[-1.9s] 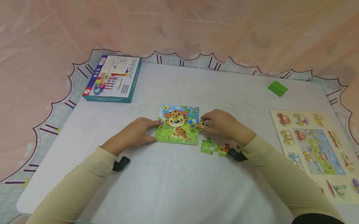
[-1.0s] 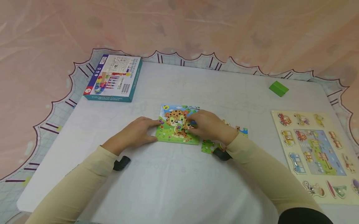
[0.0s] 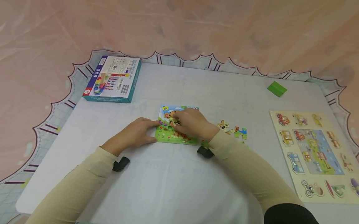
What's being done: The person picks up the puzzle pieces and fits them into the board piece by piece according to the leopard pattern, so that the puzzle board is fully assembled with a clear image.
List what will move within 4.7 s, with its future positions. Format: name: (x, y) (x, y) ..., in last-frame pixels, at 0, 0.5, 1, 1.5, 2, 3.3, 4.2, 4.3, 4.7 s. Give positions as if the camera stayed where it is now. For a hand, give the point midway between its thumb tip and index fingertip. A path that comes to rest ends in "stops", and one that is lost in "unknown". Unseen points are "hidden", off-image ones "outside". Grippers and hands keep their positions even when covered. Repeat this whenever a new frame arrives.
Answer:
right hand: (172, 124) (168, 121) (166, 121) (165, 121) (165, 121) (166, 118) (204, 114) (208, 116) (220, 125)

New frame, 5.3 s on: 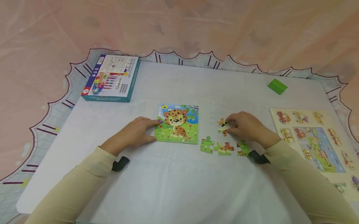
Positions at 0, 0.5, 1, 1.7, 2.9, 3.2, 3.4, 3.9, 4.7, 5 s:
leopard face puzzle piece: (223, 126) (221, 124) (218, 123) (207, 121) (189, 121) (184, 122) (182, 123) (178, 123) stops
right hand: (222, 127) (221, 126) (218, 124) (207, 121) (188, 123) (184, 122) (181, 122) (178, 123) (176, 123) (173, 122)

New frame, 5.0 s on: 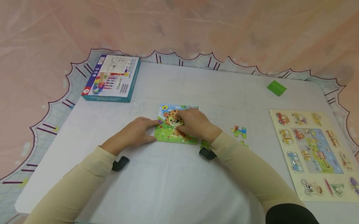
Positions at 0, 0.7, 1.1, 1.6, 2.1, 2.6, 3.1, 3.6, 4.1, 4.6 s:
right hand: (173, 122) (172, 124) (172, 123) (172, 123) (184, 119) (199, 119) (213, 121) (226, 127) (234, 129) (238, 131)

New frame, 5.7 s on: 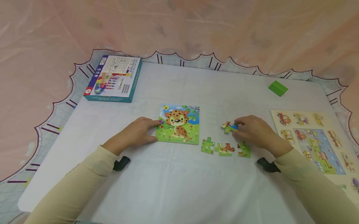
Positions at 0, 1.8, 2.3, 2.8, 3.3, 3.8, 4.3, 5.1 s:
blue and green edge puzzle piece: (230, 128) (194, 122) (191, 122) stops
right hand: (230, 129) (193, 125) (190, 124) stops

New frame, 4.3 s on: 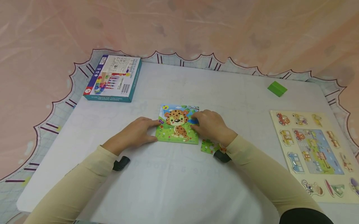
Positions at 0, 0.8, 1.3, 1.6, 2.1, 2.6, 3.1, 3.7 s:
right hand: (187, 123) (187, 124) (188, 122) (188, 121) (194, 125) (203, 140) stops

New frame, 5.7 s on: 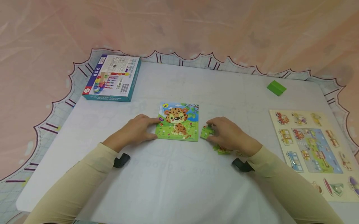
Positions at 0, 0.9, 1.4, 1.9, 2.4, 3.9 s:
green grass corner puzzle piece: (207, 133) (194, 131) (189, 132) (182, 132) (174, 132) (165, 130)
right hand: (204, 131) (193, 129) (186, 130) (179, 130) (174, 129) (166, 127)

